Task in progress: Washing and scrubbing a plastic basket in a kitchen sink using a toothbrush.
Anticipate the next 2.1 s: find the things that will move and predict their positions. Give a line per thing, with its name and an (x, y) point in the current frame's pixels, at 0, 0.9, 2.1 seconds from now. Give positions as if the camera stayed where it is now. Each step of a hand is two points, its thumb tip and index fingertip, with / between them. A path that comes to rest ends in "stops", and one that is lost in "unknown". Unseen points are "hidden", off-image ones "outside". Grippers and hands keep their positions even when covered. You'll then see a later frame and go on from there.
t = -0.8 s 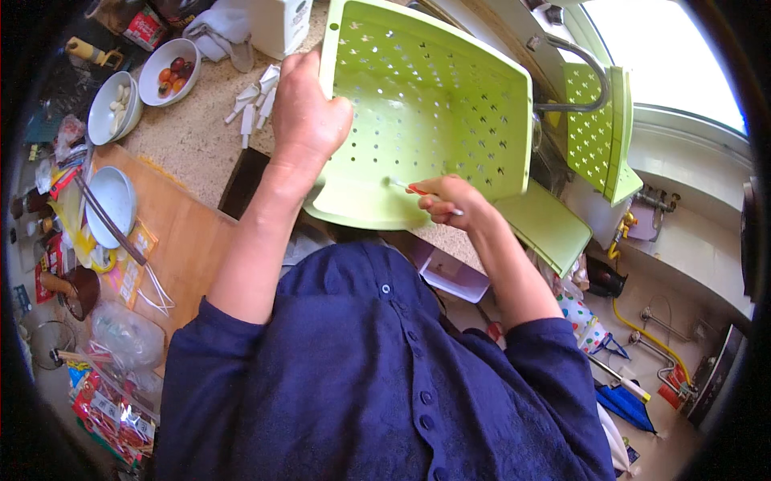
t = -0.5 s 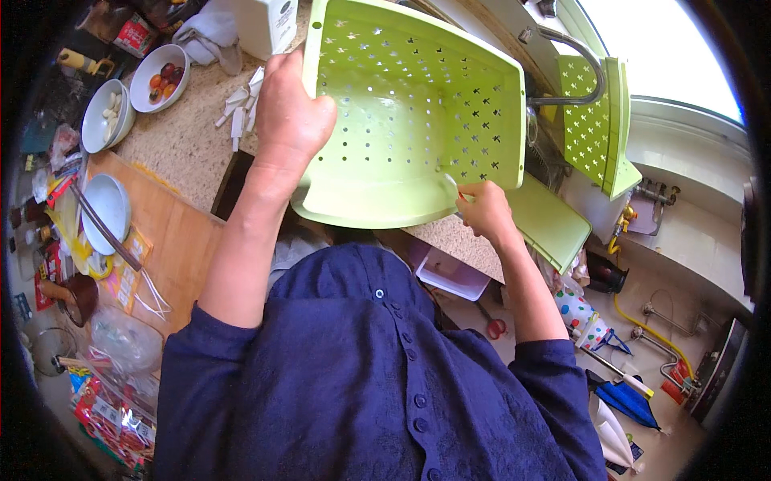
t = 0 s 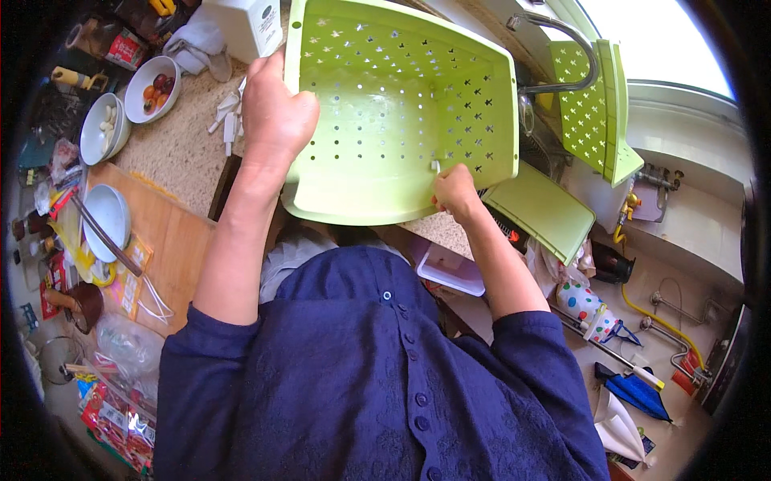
red and white toothbrush: (438, 177) (431, 169) (473, 175)
left hand: (296, 90)/(297, 51) (292, 128)/(286, 83) (301, 139)/(291, 85)
right hand: (436, 180)/(431, 188) (420, 184)/(417, 186) (480, 193)/(476, 191)

